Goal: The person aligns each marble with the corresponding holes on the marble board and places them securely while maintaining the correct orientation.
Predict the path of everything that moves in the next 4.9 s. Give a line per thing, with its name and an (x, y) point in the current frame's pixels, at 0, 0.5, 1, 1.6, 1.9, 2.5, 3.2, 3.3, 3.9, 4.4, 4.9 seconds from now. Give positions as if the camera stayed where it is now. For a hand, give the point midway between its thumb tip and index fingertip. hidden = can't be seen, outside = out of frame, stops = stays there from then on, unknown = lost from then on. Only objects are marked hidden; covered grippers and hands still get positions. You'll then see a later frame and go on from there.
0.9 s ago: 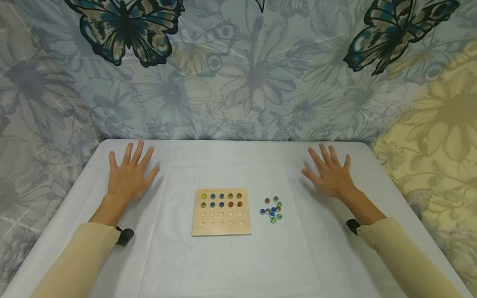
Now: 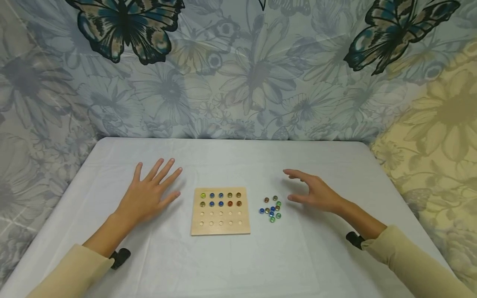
green glass marble: (279, 204) (279, 204) (279, 204) (279, 204) (278, 204) (274, 203) (253, 206) (249, 206) (240, 211) stops
left hand: (185, 182) (193, 196) (200, 205) unknown
right hand: (293, 186) (287, 201) (285, 203) (284, 203) (284, 203) (279, 202) (257, 206) (254, 208) (244, 212) (245, 210) (268, 196)

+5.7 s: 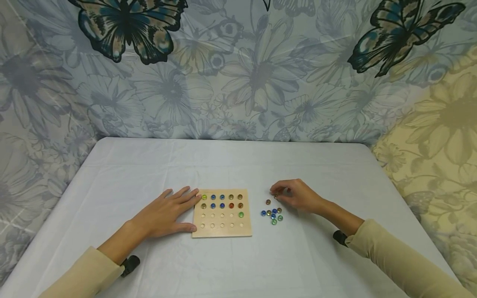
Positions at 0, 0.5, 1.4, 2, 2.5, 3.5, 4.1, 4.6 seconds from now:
amber glass marble: (276, 196) (271, 197) (250, 210) (244, 221) (241, 225) stops
right hand: (281, 197) (276, 197) (255, 211) (247, 221) (246, 224) (276, 204) (282, 210) (282, 209)

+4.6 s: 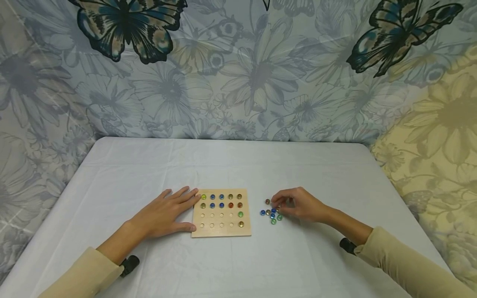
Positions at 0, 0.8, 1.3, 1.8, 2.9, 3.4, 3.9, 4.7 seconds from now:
olive-amber glass marble: (277, 209) (256, 210) (236, 220) (231, 224) stops
right hand: (281, 209) (260, 210) (240, 219) (234, 225) (267, 209) (279, 212) (284, 215) (284, 217)

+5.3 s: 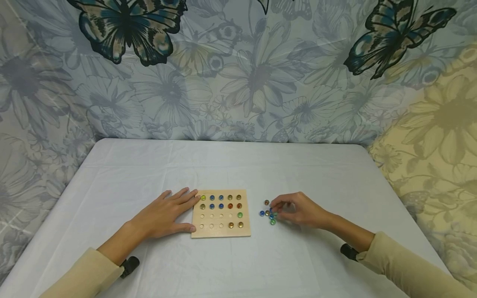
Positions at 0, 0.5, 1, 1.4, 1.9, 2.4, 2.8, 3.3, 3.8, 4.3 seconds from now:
pale green glass marble: (275, 215) (260, 213) (242, 212) (232, 213) stops
right hand: (279, 214) (265, 212) (245, 211) (237, 214) (234, 214) (245, 205) (266, 202) (275, 204) (278, 209) (277, 209)

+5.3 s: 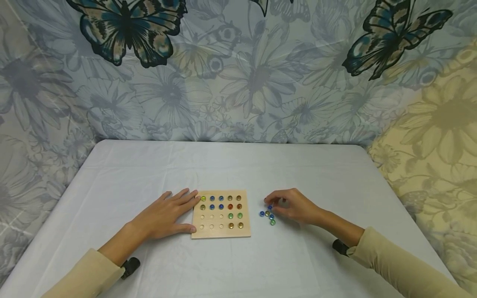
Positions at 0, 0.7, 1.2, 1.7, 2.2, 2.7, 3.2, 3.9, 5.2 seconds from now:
blue glass marble: (270, 207) (247, 210) (231, 215) (221, 224) stops
green glass marble: (273, 223) (273, 223) (273, 223) (273, 223) (273, 223) (273, 223) (273, 223) (273, 223) (263, 218)
right hand: (275, 208) (252, 211) (234, 216) (225, 225) (227, 221) (256, 212) (272, 218) (277, 222) (267, 218)

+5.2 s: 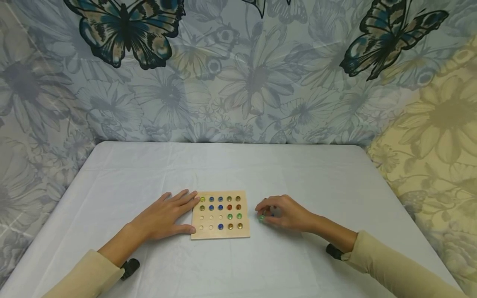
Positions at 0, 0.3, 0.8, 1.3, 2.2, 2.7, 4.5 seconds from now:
green glass marble: (262, 219) (255, 217) (240, 214) (225, 215) (220, 216) stops
right hand: (266, 218) (259, 217) (243, 214) (230, 215) (224, 216) (248, 198) (270, 212)

